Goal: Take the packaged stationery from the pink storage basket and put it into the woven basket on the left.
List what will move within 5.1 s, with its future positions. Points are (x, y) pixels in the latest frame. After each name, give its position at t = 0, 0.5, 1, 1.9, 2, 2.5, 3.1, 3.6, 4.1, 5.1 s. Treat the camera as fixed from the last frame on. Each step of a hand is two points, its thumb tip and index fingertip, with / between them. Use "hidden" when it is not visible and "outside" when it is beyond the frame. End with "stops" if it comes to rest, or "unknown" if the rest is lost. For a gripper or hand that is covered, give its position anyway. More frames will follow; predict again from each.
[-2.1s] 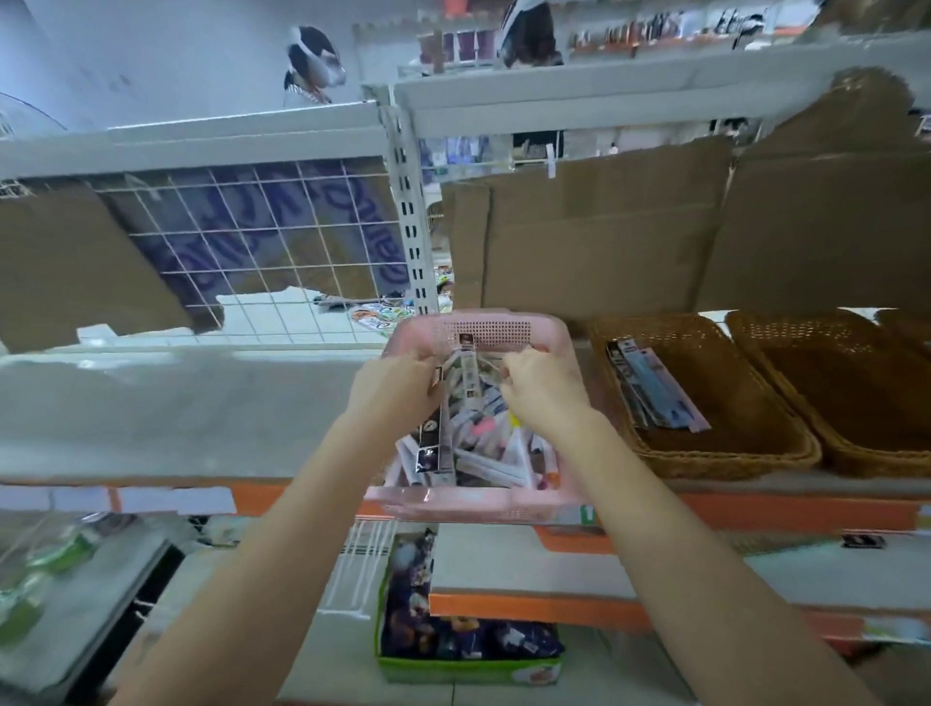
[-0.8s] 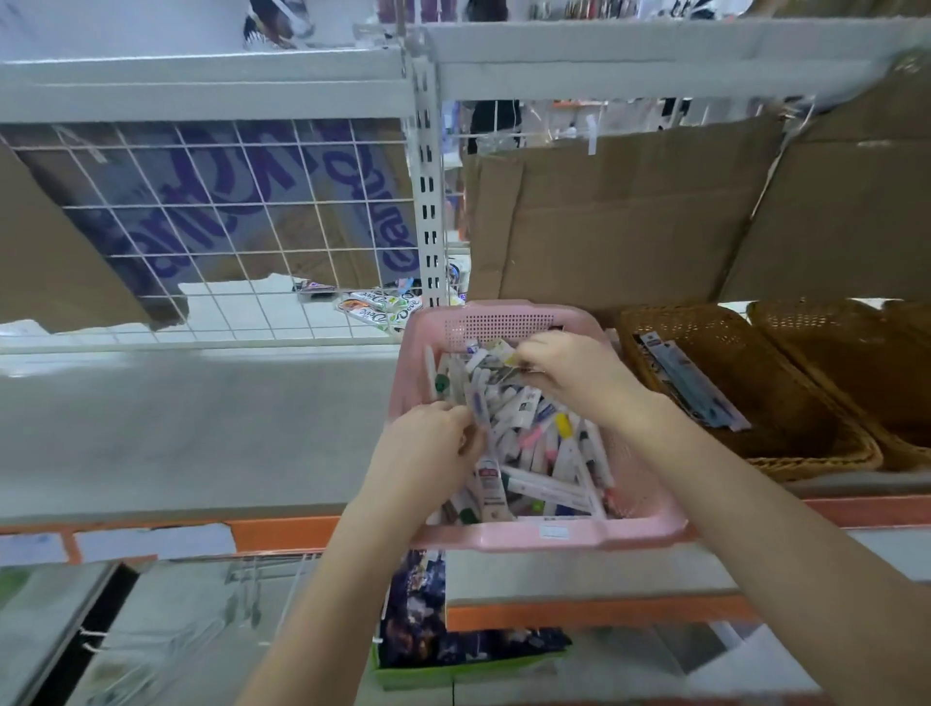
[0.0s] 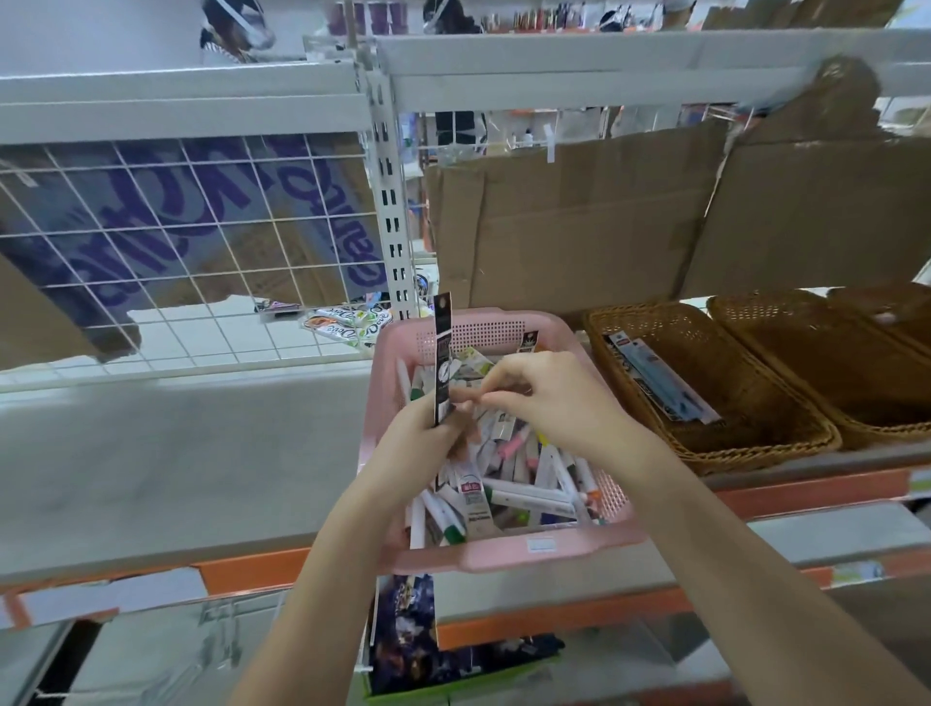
black pen refill packet: (442, 364) (443, 364) (478, 372) (435, 351) (437, 352) (428, 347) (406, 344) (414, 344) (399, 342) (627, 272)
white refill packet with red label: (473, 498) (465, 448) (495, 394) (450, 348) (451, 349) (442, 341) (423, 341) (425, 339) (409, 339) (635, 271)
white refill packet with black top: (528, 344) (528, 344) (518, 358) (506, 374) (505, 370) (495, 345) (426, 322) (436, 323) (415, 329) hidden
green and white refill packet: (473, 364) (473, 364) (473, 364) (473, 364) (473, 364) (473, 364) (481, 371) (486, 357) (422, 324) (622, 261)
left hand: (463, 401)/(486, 411) (447, 387)/(443, 426) (520, 409)/(491, 419) (461, 377)/(440, 429) (461, 378)/(435, 427) (472, 364)/(459, 427) (445, 351)/(464, 405) (451, 354)/(444, 421) (471, 355)/(460, 352) (634, 288)/(640, 343)
right hand: (478, 394)/(474, 392) (464, 465)/(493, 472) (506, 371)/(503, 365) (500, 370)/(509, 369) (503, 367)/(512, 370) (498, 358)/(499, 355) (494, 379)/(492, 376) (505, 393)/(516, 399) (445, 433)/(435, 433) (684, 364)/(675, 366)

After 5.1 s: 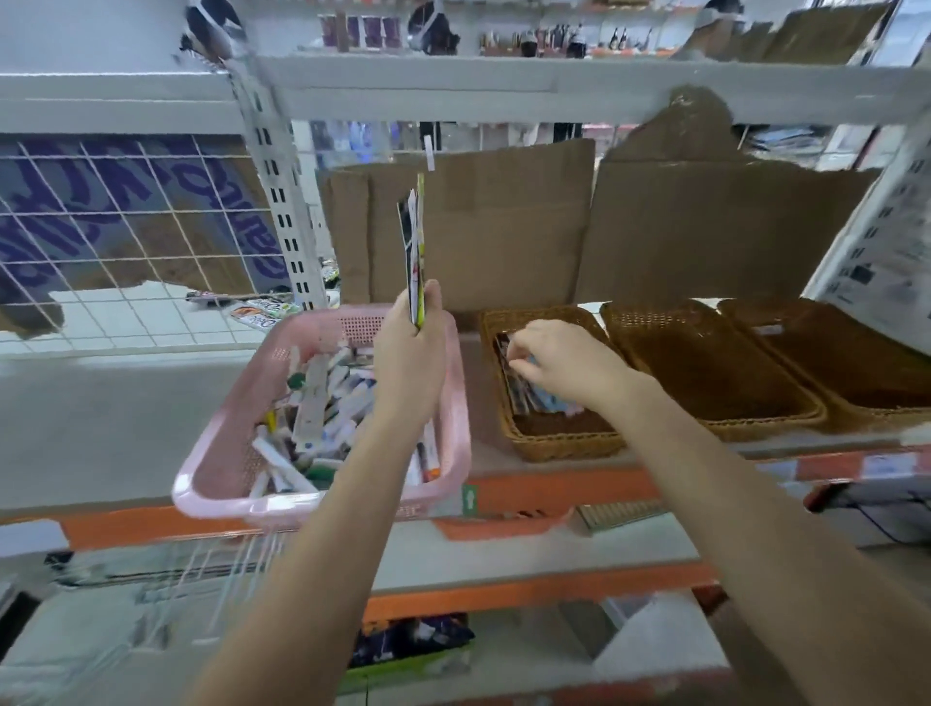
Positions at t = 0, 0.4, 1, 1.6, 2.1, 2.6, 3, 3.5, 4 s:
black pen refill packet: (407, 262) (542, 271) (536, 333) (536, 331) (520, 337) (529, 345) stops
white refill packet with red label: (415, 262) (546, 273) (544, 329) (546, 327) (526, 333) (536, 340) stops
white refill packet with black top: hidden hidden hidden (609, 292) (624, 296) (577, 343) (572, 357) (574, 357) hidden
green and white refill packet: (420, 255) (539, 271) (542, 330) (557, 330) (576, 331) (557, 357) (555, 360) (563, 379) hidden
left hand: (429, 279)/(434, 327) (561, 290)/(563, 329) (572, 342)/(568, 346) (581, 355)/(594, 378) (538, 345)/(556, 353) (542, 354)/(563, 367) stops
right hand: (509, 353)/(508, 355) (602, 361)/(595, 361) (594, 402)/(586, 399) (560, 332)/(556, 326) (578, 314)/(578, 307) (552, 343)/(555, 343) (546, 346)/(555, 342) (580, 342)/(567, 340) (549, 362)/(545, 358)

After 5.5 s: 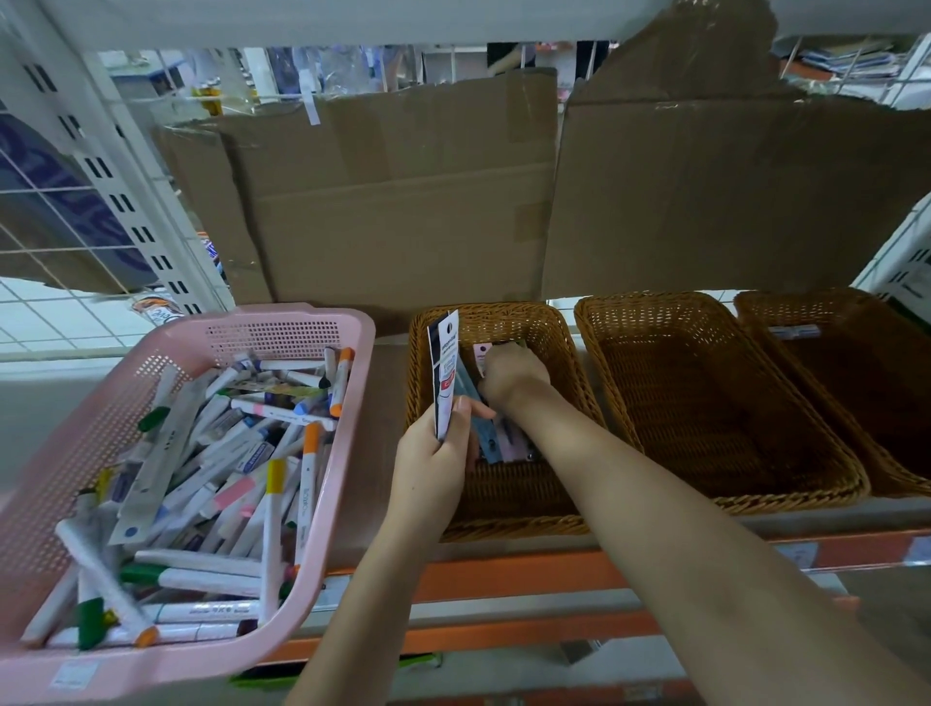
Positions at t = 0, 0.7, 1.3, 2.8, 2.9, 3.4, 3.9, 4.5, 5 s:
black pen refill packet: (435, 381) (426, 380) (435, 366) (454, 399) (454, 399) (454, 399) (456, 404) (477, 379) (458, 400)
white refill packet with red label: (448, 374) (444, 372) (452, 367) (473, 387) (470, 386) (483, 390) (483, 408) stops
left hand: (460, 400)/(490, 417) (455, 399)/(487, 419) (465, 396)/(491, 423) (493, 488)/(479, 525) stops
right hand: (492, 373)/(492, 366) (470, 364)/(486, 335) (435, 376)/(437, 357) (447, 361)/(461, 368) (444, 362)/(467, 366) (466, 356)/(478, 362) (443, 359)/(459, 360) (469, 342)/(470, 342) (473, 351)/(478, 355)

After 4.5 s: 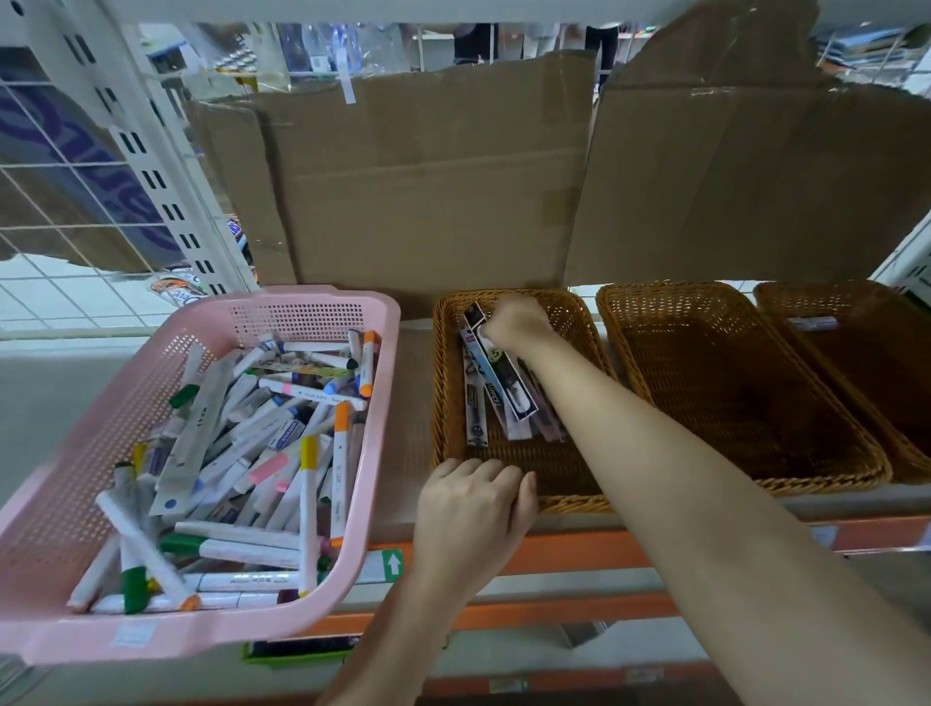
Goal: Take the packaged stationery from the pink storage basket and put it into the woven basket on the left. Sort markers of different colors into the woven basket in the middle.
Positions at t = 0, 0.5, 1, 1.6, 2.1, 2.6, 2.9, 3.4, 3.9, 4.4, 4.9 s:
black pen refill packet: (500, 364) (480, 384) (475, 378) stops
white marker with yellow cap: (308, 512) (308, 512) (308, 512) (308, 512) (308, 512) (308, 512) (272, 489) (38, 447) (39, 443) (44, 453) outside
white marker with pink tip: hidden hidden hidden hidden hidden (234, 562) (234, 562) (234, 562) (209, 536) (86, 505) outside
left hand: (525, 465)/(509, 502) (524, 468)/(509, 504) (526, 463)/(512, 498) (517, 437)/(485, 444) (154, 356)/(135, 376) (147, 427)/(142, 446) (177, 437)/(163, 463) (132, 435)/(114, 488) (123, 438)/(65, 506) (128, 467)/(76, 508) (34, 481)/(36, 517)
right hand: (492, 326)/(493, 327) (496, 336)/(499, 340) (556, 393)/(548, 381) (570, 445)/(563, 432) (342, 363)/(358, 347) (309, 439)/(324, 457) (276, 445)/(291, 466) (30, 425)/(41, 408) (250, 540)/(261, 528) (118, 497)/(120, 478) (48, 470)/(38, 438)

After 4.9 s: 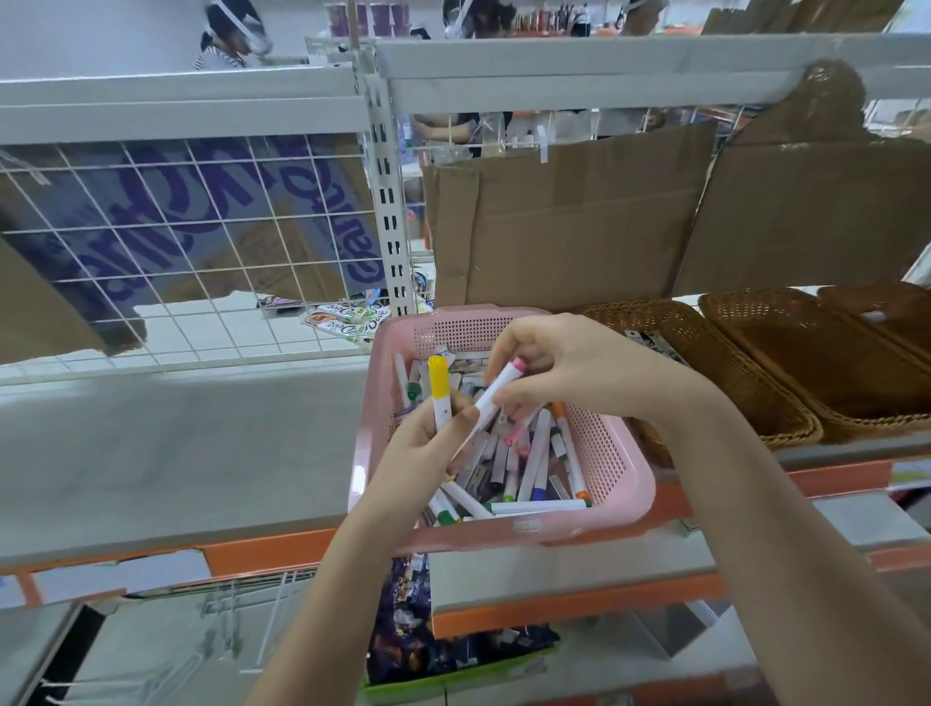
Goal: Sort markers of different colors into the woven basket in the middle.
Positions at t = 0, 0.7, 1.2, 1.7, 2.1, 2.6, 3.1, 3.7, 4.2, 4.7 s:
white marker with yellow cap: (441, 396) (420, 378) (411, 364) (416, 364) (415, 361) (420, 342) hidden hidden (422, 343) (403, 344)
white marker with pink tip: (492, 395) (475, 363) (401, 375) (406, 376) (407, 374) (422, 368) (412, 373) (437, 371) (431, 371) (409, 380)
white marker with green cap: (535, 507) (535, 507) (535, 507) (528, 511) (518, 421) (393, 380) (397, 370) (423, 368) (411, 375) (394, 380)
white marker with orange tip: (465, 498) (465, 498) (465, 498) (465, 498) (465, 498) (465, 498) (491, 474) (485, 361) (425, 377) (407, 383)
left hand: (478, 405)/(477, 432) (479, 381)/(455, 415) (437, 351)/(450, 403) (437, 371)/(435, 421) (436, 365)/(432, 420) (454, 365)/(460, 392) (438, 370)/(424, 408) (479, 374)/(469, 377) (456, 376)/(462, 411) (434, 377)/(420, 421)
right hand: (491, 395)/(485, 373) (526, 355)/(517, 350) (477, 449)/(473, 443) (564, 505)/(549, 506) (546, 444)/(536, 439) (448, 441)/(440, 425) (514, 486)/(506, 473) (460, 412)/(454, 382) (471, 434)/(460, 412) (446, 501)/(473, 508)

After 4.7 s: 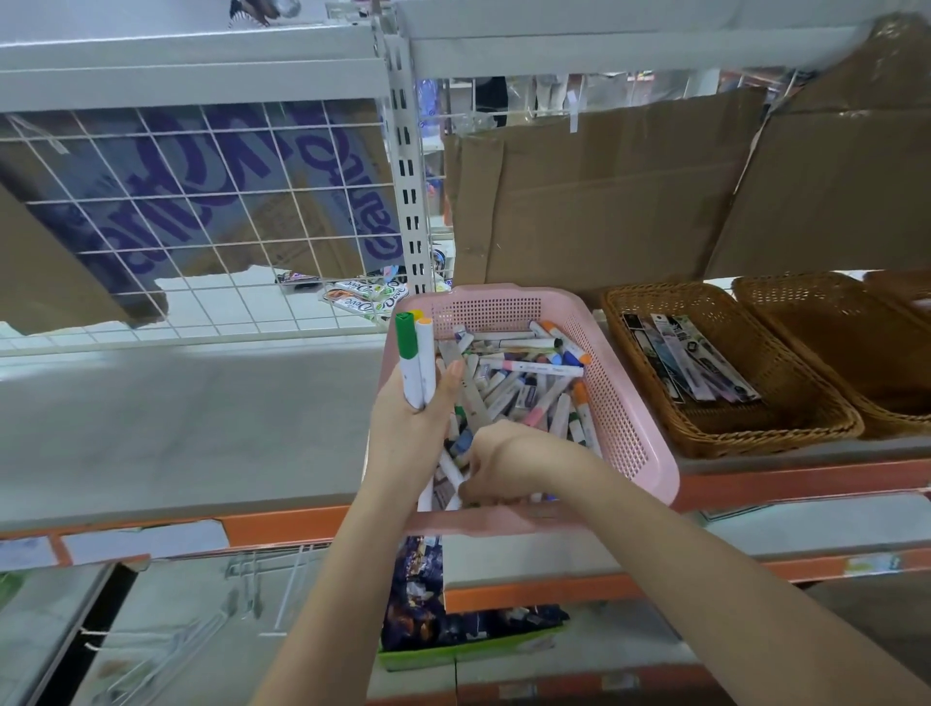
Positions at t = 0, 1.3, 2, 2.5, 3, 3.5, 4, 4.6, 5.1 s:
white marker with yellow cap: (420, 323) (408, 320) (455, 333) (440, 330) (462, 320) (598, 249) (859, 230) (912, 255) (903, 295)
white marker with green cap: (410, 361) (399, 363) (442, 376) (421, 371) (447, 350) (619, 292) outside outside outside
white marker with orange tip: (423, 364) (416, 363) (464, 371) (444, 373) (463, 360) (610, 297) (886, 275) outside (927, 326)
second white marker with green cap: (455, 477) (471, 343) (479, 363) (458, 365) (473, 349) (633, 287) outside outside outside
left hand: (452, 358)/(437, 403) (463, 366)/(441, 382) (510, 381)/(487, 341) (485, 370)/(491, 372) (481, 363)/(480, 364) (608, 302)/(608, 316) (862, 275)/(870, 293) (925, 288)/(928, 300) (916, 324)/(925, 330)
right hand: (461, 484)/(488, 492) (493, 406)/(478, 387) (470, 352)/(463, 332) (463, 364)/(453, 344) (508, 422)/(509, 414) (681, 344)/(671, 339) outside/(911, 319) outside outside

